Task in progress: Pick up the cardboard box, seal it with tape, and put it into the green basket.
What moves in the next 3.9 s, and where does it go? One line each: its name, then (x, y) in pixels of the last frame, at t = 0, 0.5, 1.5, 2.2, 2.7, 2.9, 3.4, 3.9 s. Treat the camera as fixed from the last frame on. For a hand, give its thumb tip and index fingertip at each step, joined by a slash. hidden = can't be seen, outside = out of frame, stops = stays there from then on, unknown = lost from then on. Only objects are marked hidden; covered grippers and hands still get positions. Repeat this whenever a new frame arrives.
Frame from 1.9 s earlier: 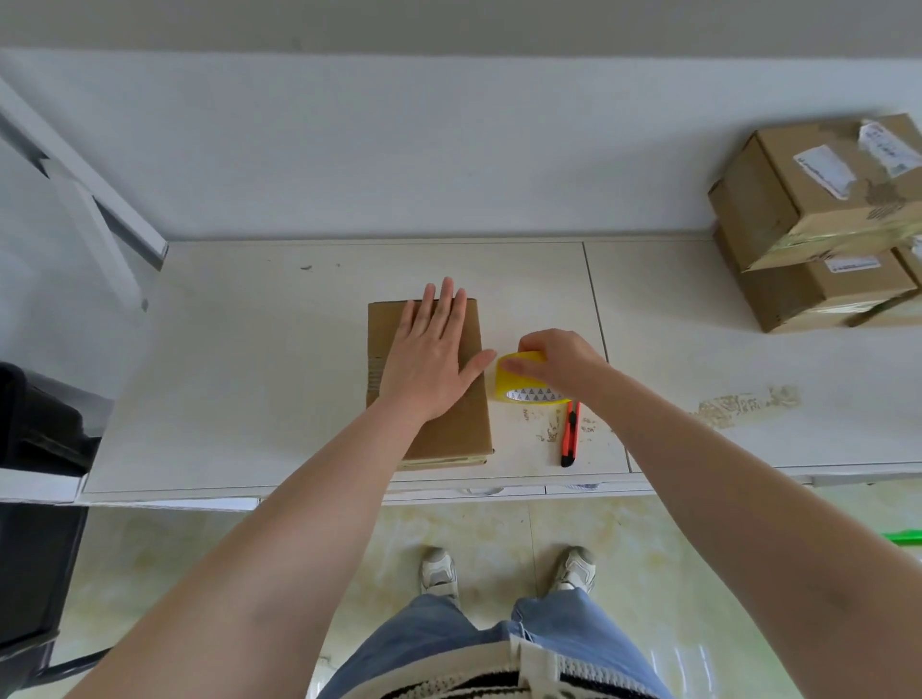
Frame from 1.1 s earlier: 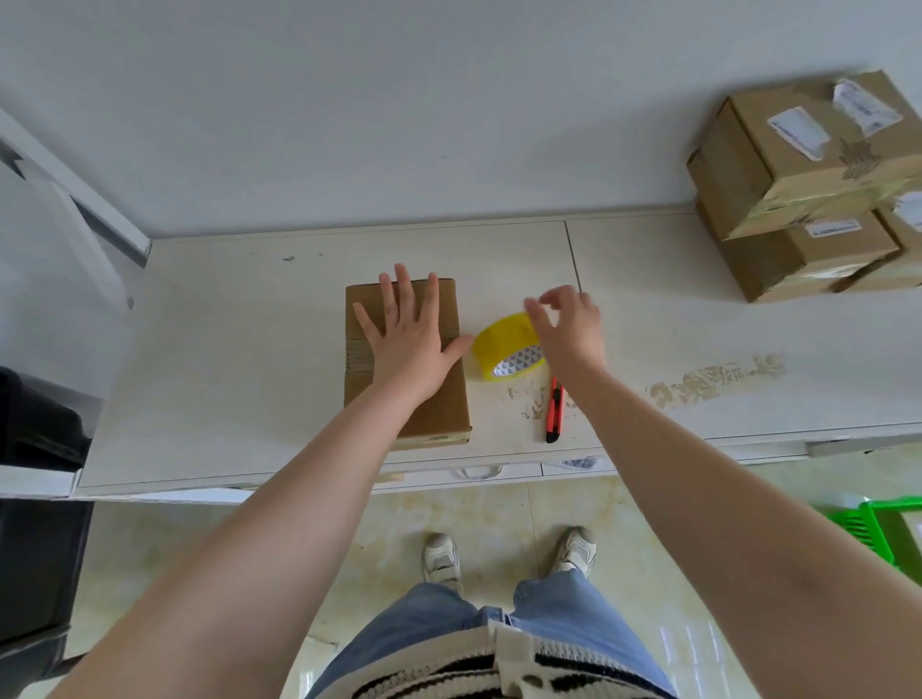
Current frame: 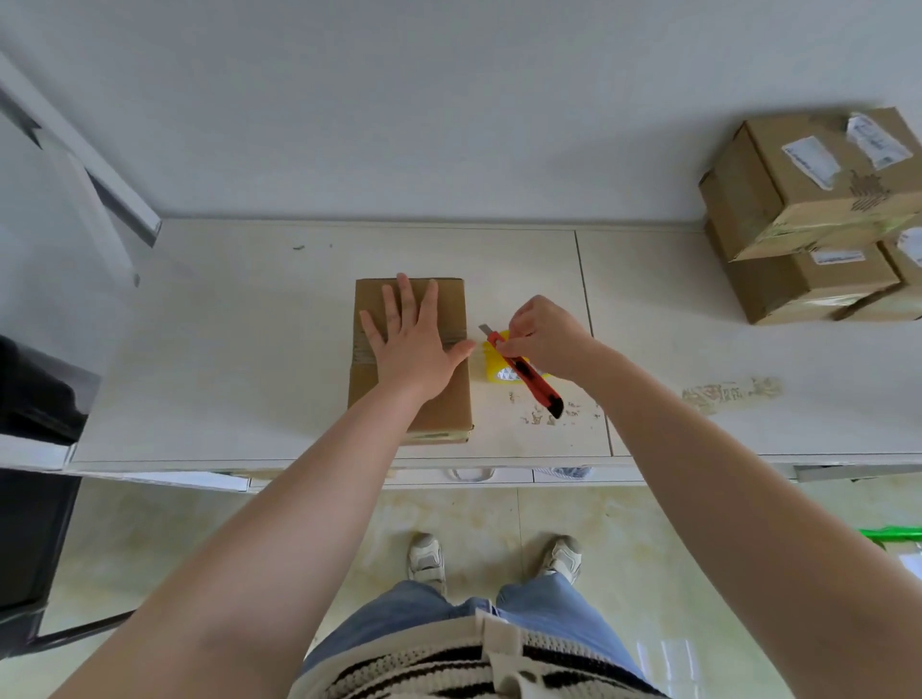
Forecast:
yellow tape roll: (511, 357) (511, 357) (518, 358) (568, 383) (531, 355) (523, 339) (509, 338) (511, 350)
red utility knife: (523, 372) (524, 376) (581, 427) stops
left hand: (471, 336)/(427, 277) (472, 335)/(428, 276) (476, 333)/(428, 278) (469, 335)/(432, 275) (507, 319)/(499, 322) (513, 308)/(503, 309) (495, 285)/(483, 287) (507, 274)/(498, 242)
right hand: (499, 345)/(518, 353) (496, 347)/(511, 348) (495, 341)/(470, 336) (554, 349)/(545, 346) (520, 327)/(510, 302) (522, 308)/(533, 263) (509, 305)/(509, 307) (517, 292)/(518, 302)

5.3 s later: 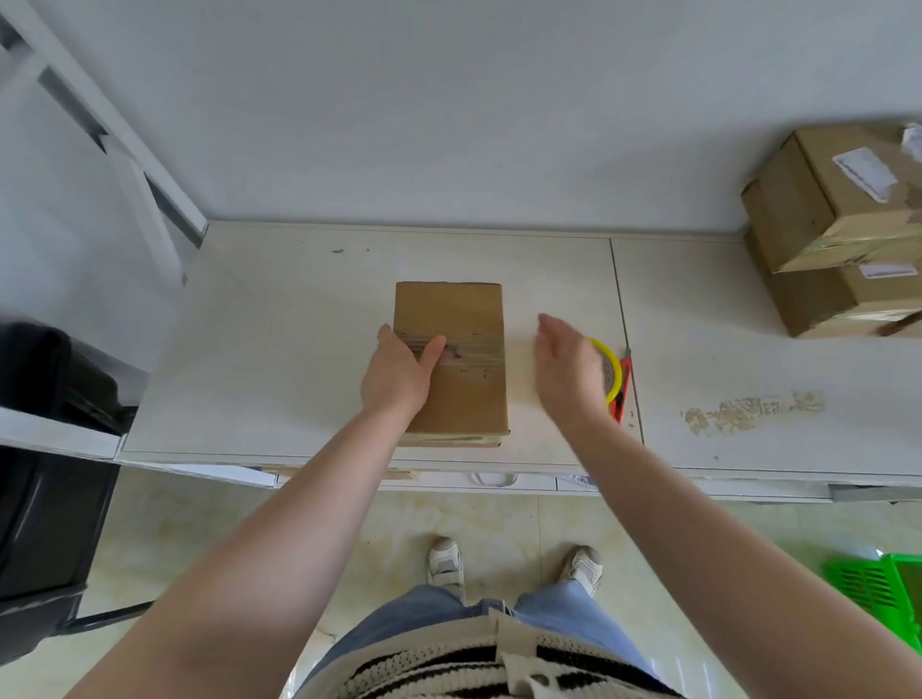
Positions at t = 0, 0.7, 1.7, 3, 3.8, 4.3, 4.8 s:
yellow tape roll: (595, 372) (595, 372) (595, 372) (555, 314) (493, 297) (502, 293) (512, 295)
left hand: (437, 331)/(392, 333) (463, 327)/(427, 273) (451, 303)/(415, 283) (459, 288)/(431, 257) (425, 289)/(417, 298) (427, 304)/(438, 300) (442, 298)/(436, 302)
right hand: (547, 334)/(540, 320) (494, 347)/(485, 364) (469, 342)/(494, 293) (580, 341)/(560, 323) (507, 289)/(496, 292) (514, 282)/(503, 285) (506, 283)/(514, 290)

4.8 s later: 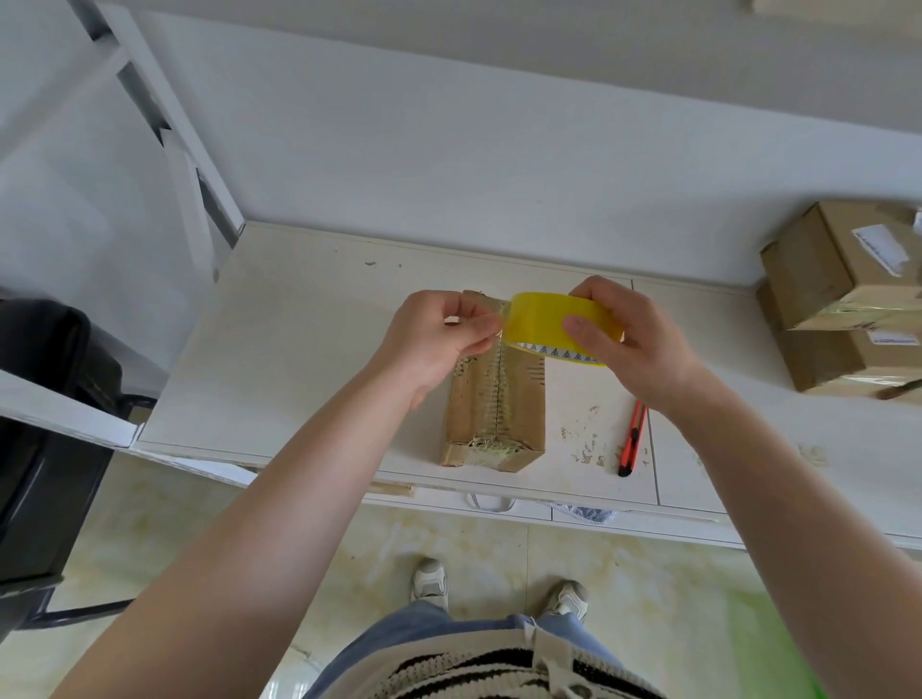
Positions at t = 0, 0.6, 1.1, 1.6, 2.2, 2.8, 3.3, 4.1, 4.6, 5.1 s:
small brown cardboard box: (496, 383) (496, 383) (496, 383) (496, 383) (496, 383) (494, 382) (497, 382) (501, 382) (489, 384) (474, 379)
yellow tape roll: (562, 327) (619, 330) (578, 332) (565, 340) (555, 355) (548, 353) (572, 364) (590, 396) (570, 379) (556, 388)
left hand: (496, 323)/(492, 327) (397, 293)/(401, 294) (501, 306)/(504, 302) (510, 328)/(498, 341) (457, 344)/(441, 359) (446, 349)/(445, 364) (452, 344)/(454, 360) (498, 351)/(452, 384) (498, 342)/(451, 305) (484, 342)/(423, 306)
right hand: (566, 317)/(569, 324) (605, 323)/(617, 320) (575, 326)/(583, 330) (563, 334)/(565, 336) (508, 313)/(536, 322) (499, 312)/(535, 324) (520, 326)/(568, 342) (538, 362)/(580, 380) (543, 341)/(566, 365) (519, 346)/(566, 370)

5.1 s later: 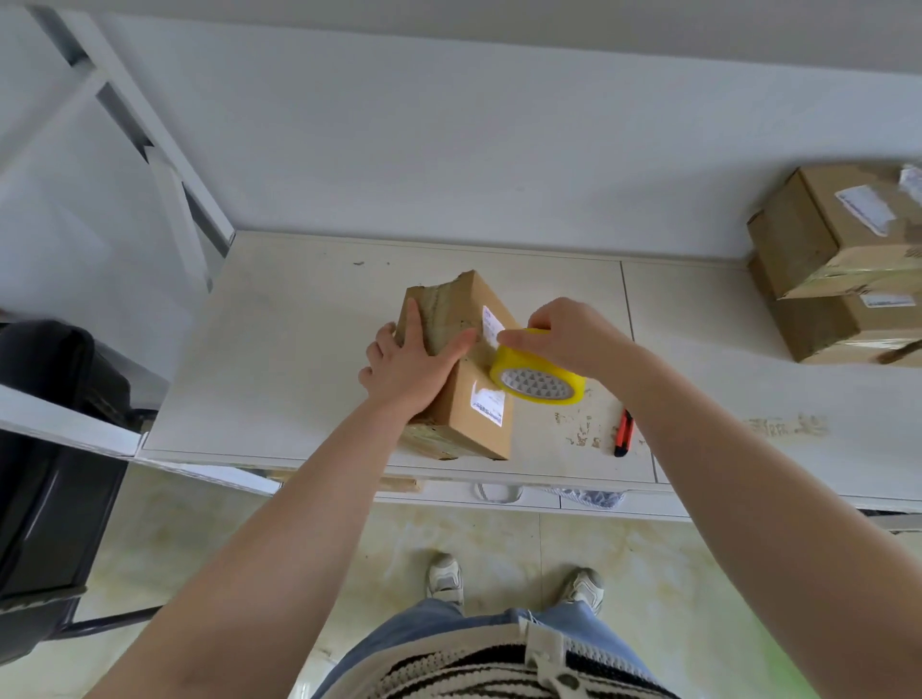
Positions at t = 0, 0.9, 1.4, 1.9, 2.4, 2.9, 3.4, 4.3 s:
small brown cardboard box: (458, 366) (473, 378) (476, 379) (478, 378) (480, 378) (478, 377) (507, 369) (476, 378)
yellow tape roll: (537, 369) (487, 352) (567, 363) (586, 387) (577, 398) (569, 393) (583, 352) (547, 349)
left hand: (467, 330)/(407, 299) (425, 332)/(422, 337) (415, 342)/(430, 361) (418, 341)/(428, 353) (480, 345)/(424, 309) (513, 349)/(463, 306) (496, 333)/(453, 312) (440, 351)/(456, 354)
right hand: (501, 331)/(549, 351) (443, 318)/(489, 332) (502, 335)/(560, 336) (512, 360)/(577, 367) (514, 366)/(568, 376) (518, 363)/(568, 379) (534, 315)/(568, 331) (476, 320)/(524, 316)

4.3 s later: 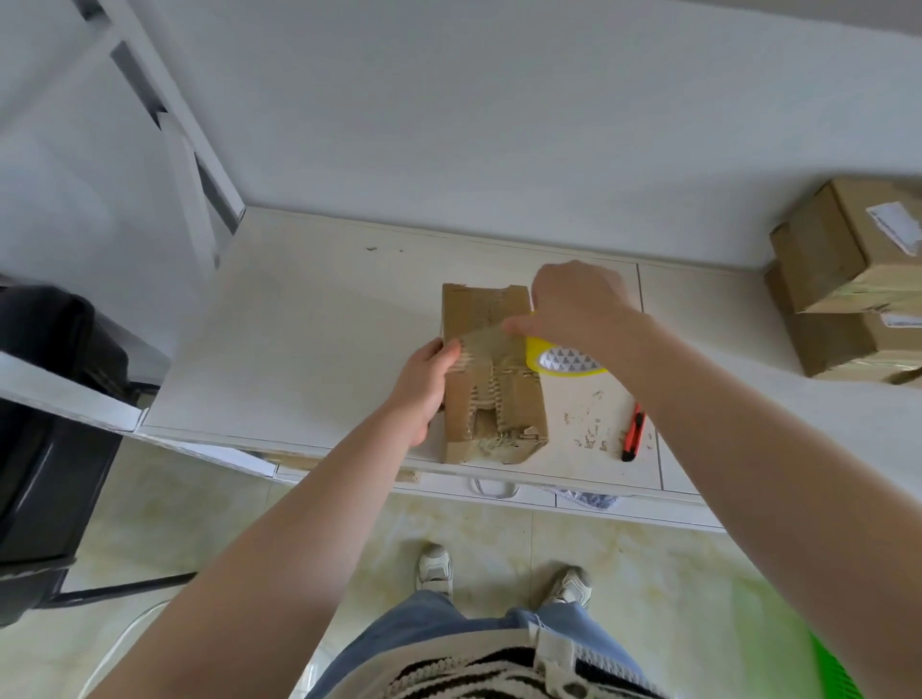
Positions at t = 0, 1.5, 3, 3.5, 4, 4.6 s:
small brown cardboard box: (493, 375) (517, 374) (485, 385) (487, 385) (488, 386) (497, 397)
yellow tape roll: (568, 350) (599, 360) (579, 374) (583, 378) (561, 349) (600, 391)
left hand: (455, 344)/(471, 349) (505, 347)/(449, 313) (456, 338)/(459, 345) (461, 342)/(466, 351) (476, 344)/(470, 353) (477, 344)/(469, 346)
right hand: (496, 315)/(546, 314) (545, 316)/(592, 325) (519, 333)/(564, 344) (538, 331)/(570, 352) (516, 308)/(552, 325) (551, 335)/(597, 363)

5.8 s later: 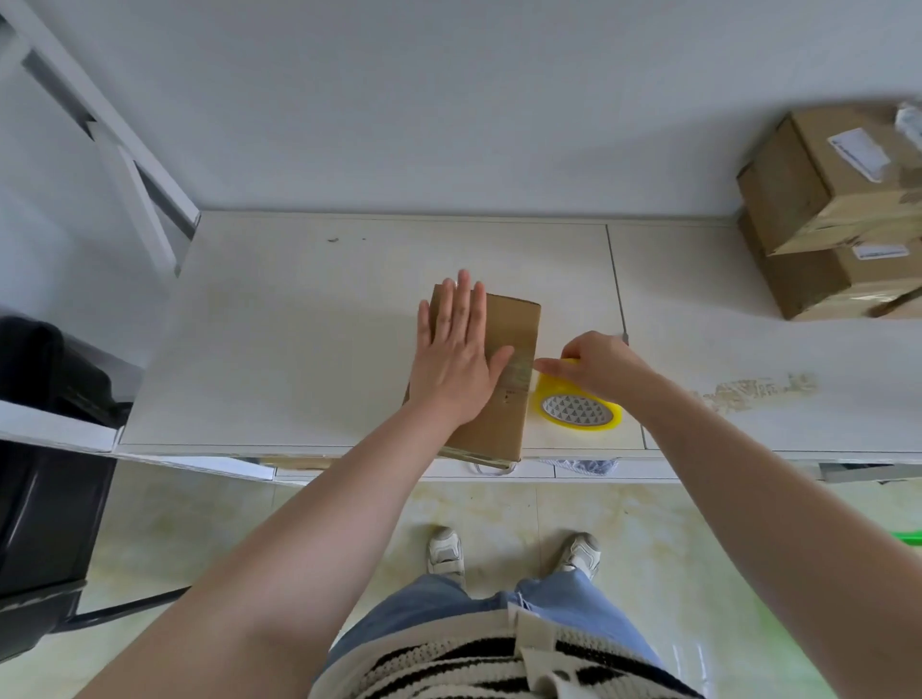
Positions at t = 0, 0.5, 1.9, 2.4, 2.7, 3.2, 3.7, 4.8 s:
small brown cardboard box: (474, 376) (466, 373) (440, 362) stops
yellow tape roll: (576, 399) (569, 399) (539, 354) stops
red utility knife: (608, 387) (608, 387) (620, 366) (556, 321) (554, 343) (555, 338) (554, 367) (611, 394)
left hand: (505, 340)/(473, 281) (532, 347)/(484, 290) (507, 328)/(449, 275) (508, 326)/(448, 276) (498, 326)/(438, 275) stops
right hand: (532, 355)/(566, 378) (534, 357)/(566, 385) (616, 371)/(629, 364) (543, 304)/(536, 301) (531, 323)/(528, 326) (522, 325)/(537, 312) (534, 341)/(547, 355) (609, 364)/(611, 369)

